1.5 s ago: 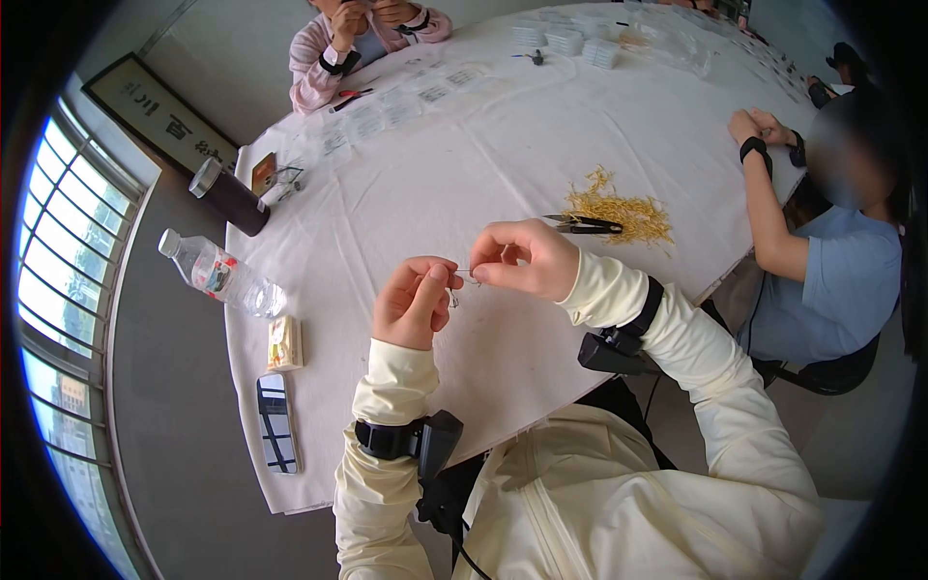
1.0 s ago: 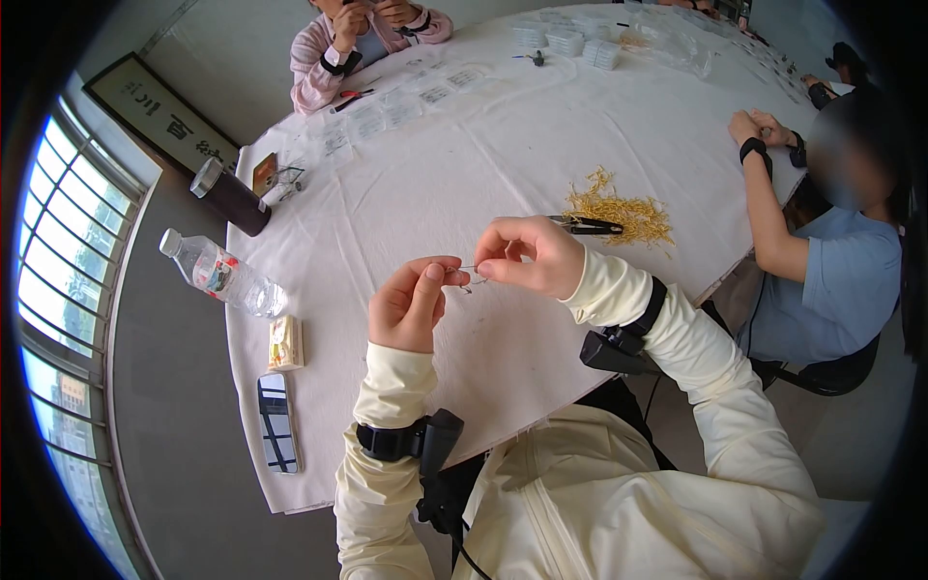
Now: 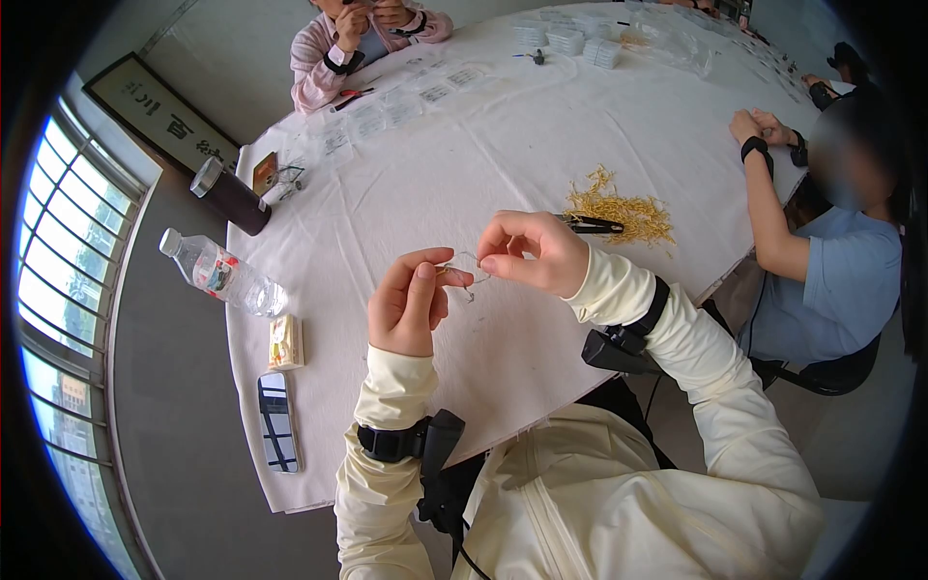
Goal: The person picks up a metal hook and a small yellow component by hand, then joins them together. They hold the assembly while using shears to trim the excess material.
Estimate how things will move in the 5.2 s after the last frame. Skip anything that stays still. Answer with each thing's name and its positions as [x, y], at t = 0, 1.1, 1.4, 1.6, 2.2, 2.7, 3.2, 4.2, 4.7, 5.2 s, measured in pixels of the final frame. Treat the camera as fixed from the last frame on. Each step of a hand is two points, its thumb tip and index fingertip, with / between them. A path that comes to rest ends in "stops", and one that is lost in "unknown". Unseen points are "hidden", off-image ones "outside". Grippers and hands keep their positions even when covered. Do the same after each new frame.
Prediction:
left hand: [424, 263]/[448, 253] [426, 260]/[436, 253] [432, 263]/[440, 255] [435, 264]/[441, 257] [463, 282]/[466, 274] [459, 278]/[459, 273] [455, 276]/[458, 270] [455, 276]/[457, 269] [457, 276]/[457, 270] [464, 279]/[464, 272]
right hand: [488, 265]/[487, 263] [486, 265]/[486, 262] [486, 271]/[481, 267] [485, 274]/[478, 272] [493, 264]/[494, 262] [493, 264]/[496, 261] [503, 254]/[495, 251] [487, 273]/[479, 261] [488, 256]/[485, 251] [485, 275]/[482, 244]

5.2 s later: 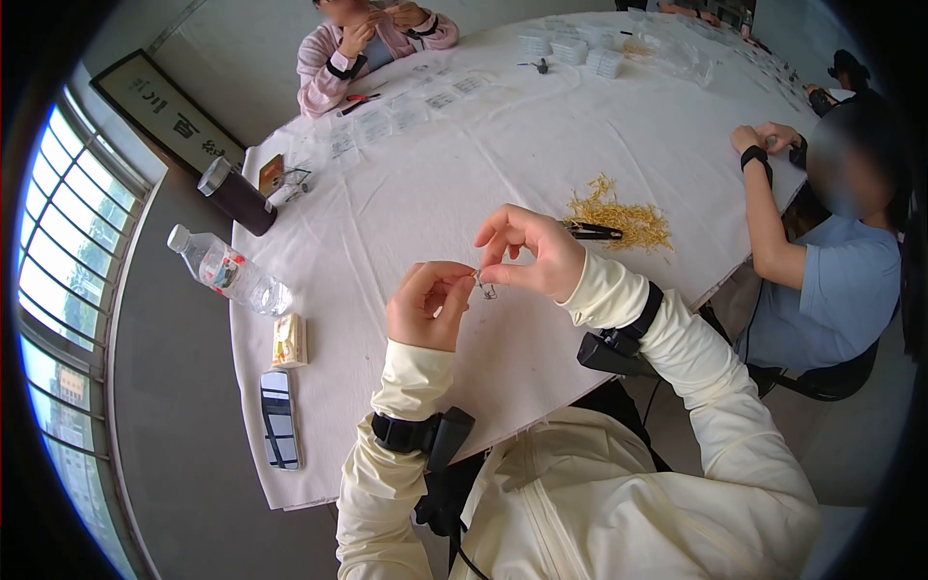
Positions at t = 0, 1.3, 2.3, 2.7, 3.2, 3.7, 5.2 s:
right hand: [487, 276]/[485, 247] [487, 280]/[487, 254] [487, 283]/[486, 257] [489, 281]/[485, 270] [489, 280]/[488, 274] [487, 266]/[488, 264] [485, 280]/[488, 277]

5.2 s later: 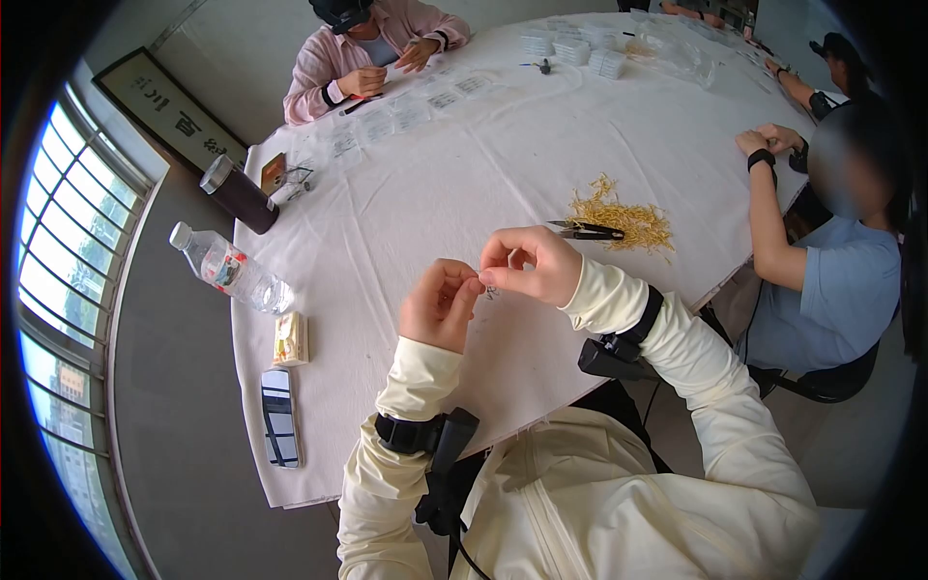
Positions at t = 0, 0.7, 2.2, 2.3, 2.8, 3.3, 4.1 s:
small metal hook assembly with yellow tie: [487, 289] [476, 279] [476, 273] [475, 273] [473, 274] [471, 281] [477, 281]

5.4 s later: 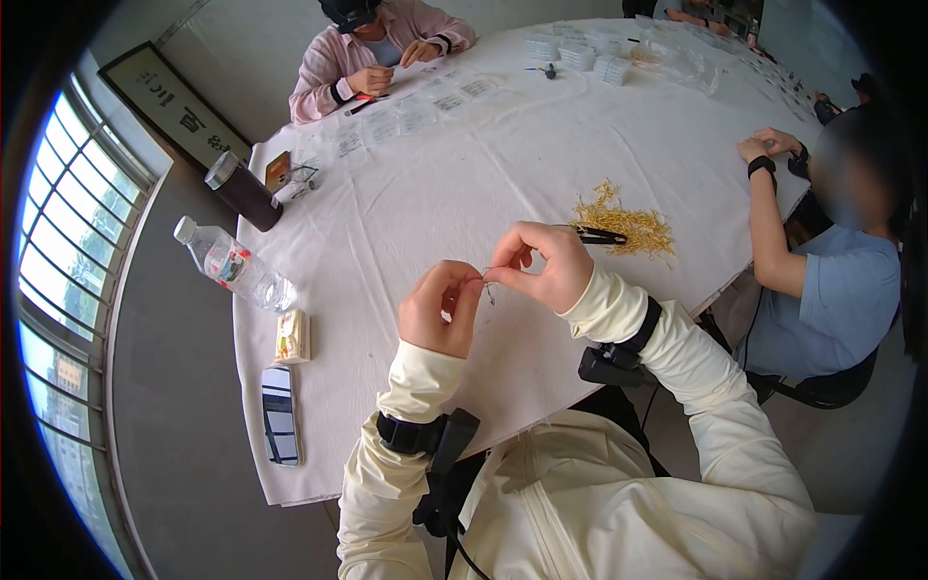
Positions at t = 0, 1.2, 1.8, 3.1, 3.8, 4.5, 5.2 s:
right hand: [492, 275]/[506, 263] [495, 268]/[483, 286] [501, 257]/[495, 262] [499, 279]/[496, 270] [500, 280]/[493, 271] [501, 262]/[494, 256] [495, 281]/[489, 276]

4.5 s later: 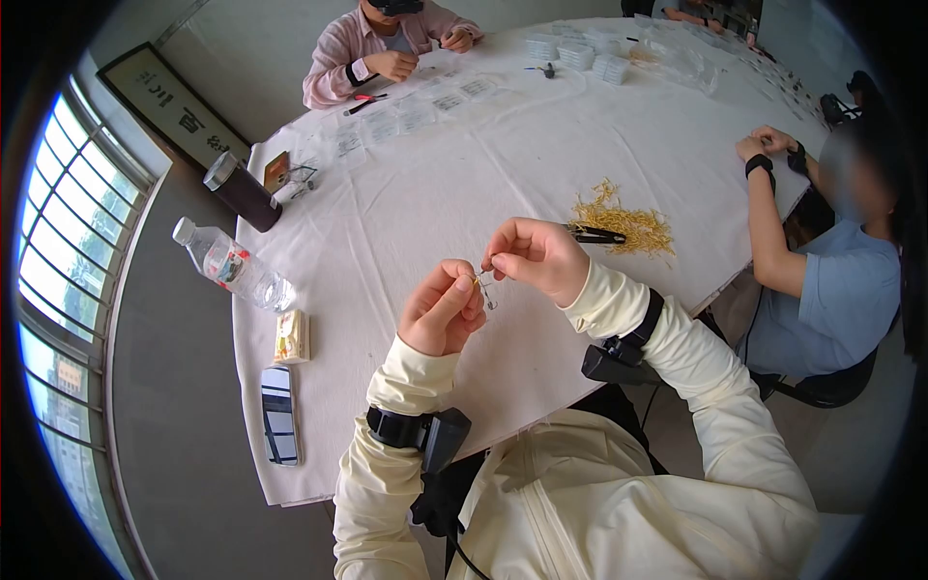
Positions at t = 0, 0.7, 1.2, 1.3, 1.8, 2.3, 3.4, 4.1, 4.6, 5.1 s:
right hand: [499, 262]/[491, 255] [493, 281]/[487, 275] [496, 274]/[491, 265] [498, 272]/[491, 265] [495, 269]/[491, 262] [498, 272]/[497, 267] [497, 283]/[499, 273] [496, 278]/[493, 271] [496, 286]/[491, 279] [496, 275]/[487, 271]

